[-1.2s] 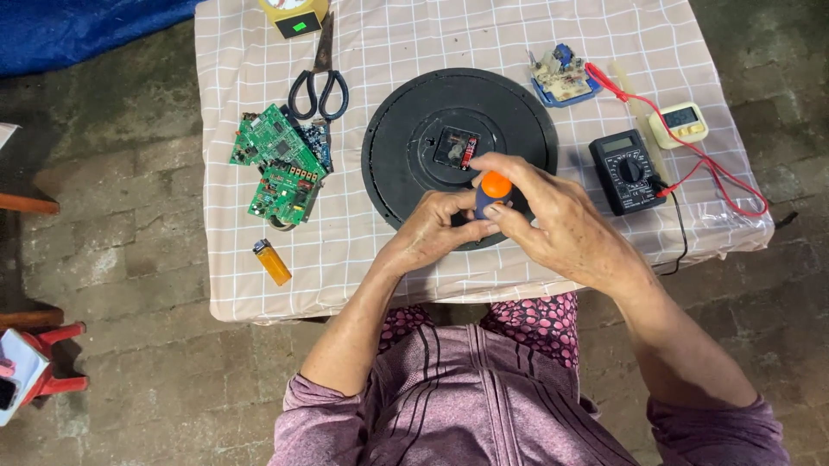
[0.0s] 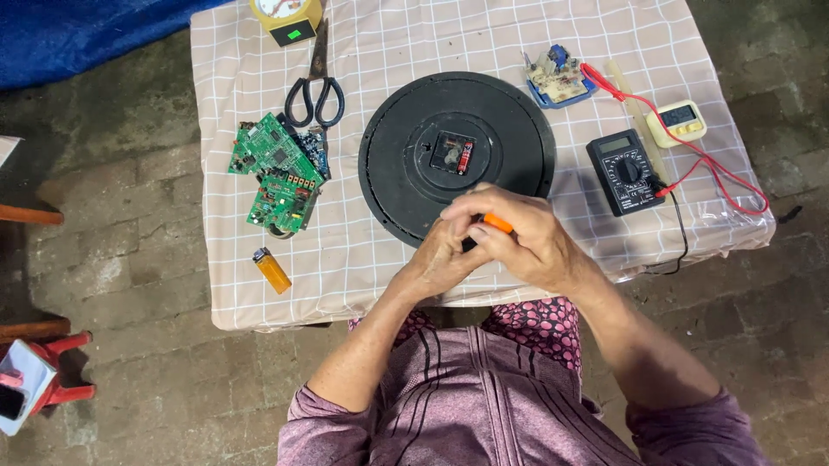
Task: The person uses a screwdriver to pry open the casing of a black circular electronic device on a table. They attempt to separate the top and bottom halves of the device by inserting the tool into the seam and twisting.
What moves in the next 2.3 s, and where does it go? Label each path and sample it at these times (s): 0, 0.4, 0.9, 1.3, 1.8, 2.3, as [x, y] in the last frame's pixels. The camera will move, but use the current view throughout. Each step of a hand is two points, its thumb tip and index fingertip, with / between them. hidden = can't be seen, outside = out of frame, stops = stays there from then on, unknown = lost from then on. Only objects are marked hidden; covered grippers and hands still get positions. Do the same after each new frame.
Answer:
orange and blue screwdriver: [487, 227] [490, 221] [473, 207] [487, 216] [499, 212] [493, 219]
left hand: [494, 248]/[487, 243] [508, 233]/[493, 234] [498, 230]/[491, 223] [500, 237]/[496, 233] [506, 233]/[495, 229] [501, 233]/[495, 215]
right hand: [469, 223]/[446, 214] [470, 181]/[452, 163] [451, 188]/[432, 171] [467, 188]/[443, 180] [479, 215]/[509, 190] [484, 229]/[484, 190]

